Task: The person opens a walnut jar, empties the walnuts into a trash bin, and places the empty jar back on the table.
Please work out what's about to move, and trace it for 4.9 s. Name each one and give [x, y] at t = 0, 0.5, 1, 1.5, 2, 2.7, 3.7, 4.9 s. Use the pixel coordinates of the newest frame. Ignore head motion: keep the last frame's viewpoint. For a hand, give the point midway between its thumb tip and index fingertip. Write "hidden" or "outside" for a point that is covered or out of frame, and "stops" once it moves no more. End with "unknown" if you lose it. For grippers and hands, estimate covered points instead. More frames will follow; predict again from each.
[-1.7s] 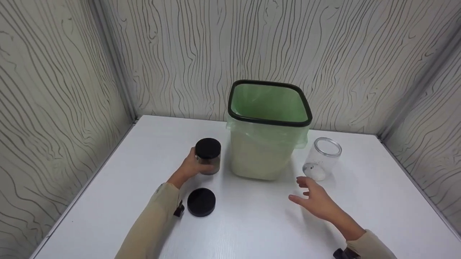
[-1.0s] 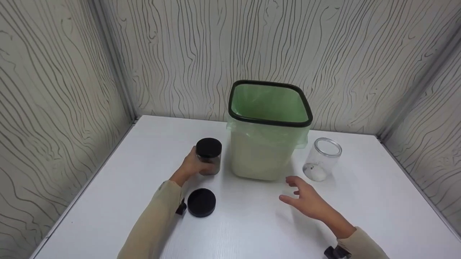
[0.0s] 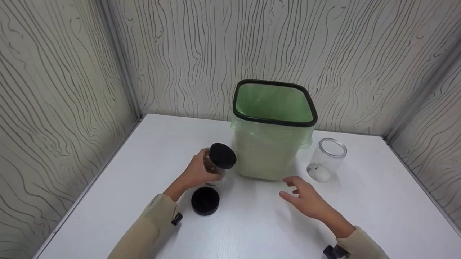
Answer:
clear plastic walnut jar: [217, 165] [239, 172] [255, 181] [261, 183] [262, 185] [263, 189] [263, 194] [263, 189]
round black jar lid: [223, 155] [247, 166] [265, 176] [274, 178] [276, 178] [278, 182] [278, 188] [279, 184]
left hand: [224, 168] [246, 179] [263, 188] [267, 190] [269, 193] [273, 200] [273, 206] [272, 199]
right hand: [286, 192] [282, 187] [275, 181] [275, 180] [277, 179] [276, 184] [278, 193] [279, 185]

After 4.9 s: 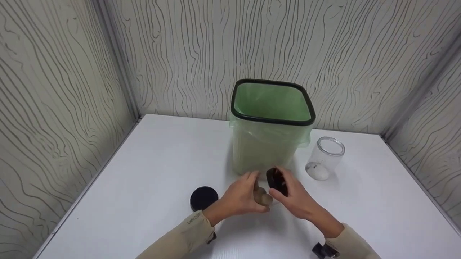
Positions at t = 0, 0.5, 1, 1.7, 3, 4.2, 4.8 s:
round black jar lid: [277, 183] [276, 186] [278, 189] [277, 184] [280, 185] [282, 183] [292, 179]
right hand: [278, 184] [276, 189] [278, 195] [278, 187] [280, 190] [282, 185] [291, 180]

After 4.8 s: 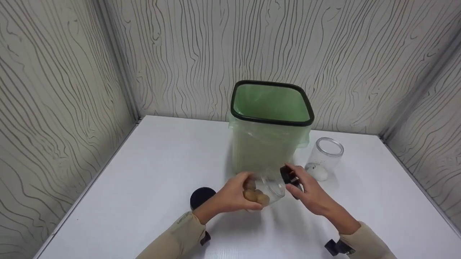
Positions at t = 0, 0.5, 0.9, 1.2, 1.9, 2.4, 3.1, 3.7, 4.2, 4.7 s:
clear plastic walnut jar: [264, 188] [256, 185] [251, 182] [248, 180] [239, 175] [236, 172] [233, 167] [230, 161] [228, 155] [224, 145]
round black jar lid: [291, 179] [298, 182] [302, 186] [305, 191] [309, 195] [309, 195] [312, 196] stops
left hand: [266, 197] [259, 193] [254, 191] [252, 188] [243, 181] [241, 179] [238, 175] [234, 169] [232, 163] [229, 153]
right hand: [291, 180] [297, 184] [301, 189] [305, 195] [308, 200] [308, 199] [310, 178] [320, 141] [317, 121] [309, 115]

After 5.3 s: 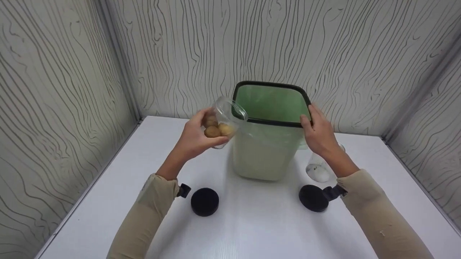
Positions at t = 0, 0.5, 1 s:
clear plastic walnut jar: [225, 123] [221, 105] [222, 98]
left hand: [228, 130] [224, 113] [225, 106]

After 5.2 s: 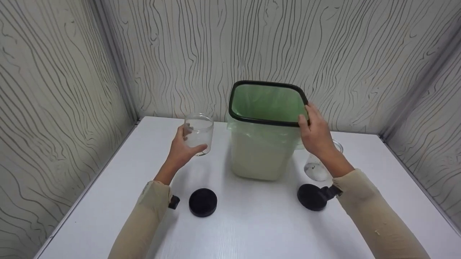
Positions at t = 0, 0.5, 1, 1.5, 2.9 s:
clear plastic walnut jar: [198, 134] [196, 145] [198, 151] [198, 154] [194, 155]
left hand: [203, 140] [201, 151] [203, 157] [203, 160] [198, 162]

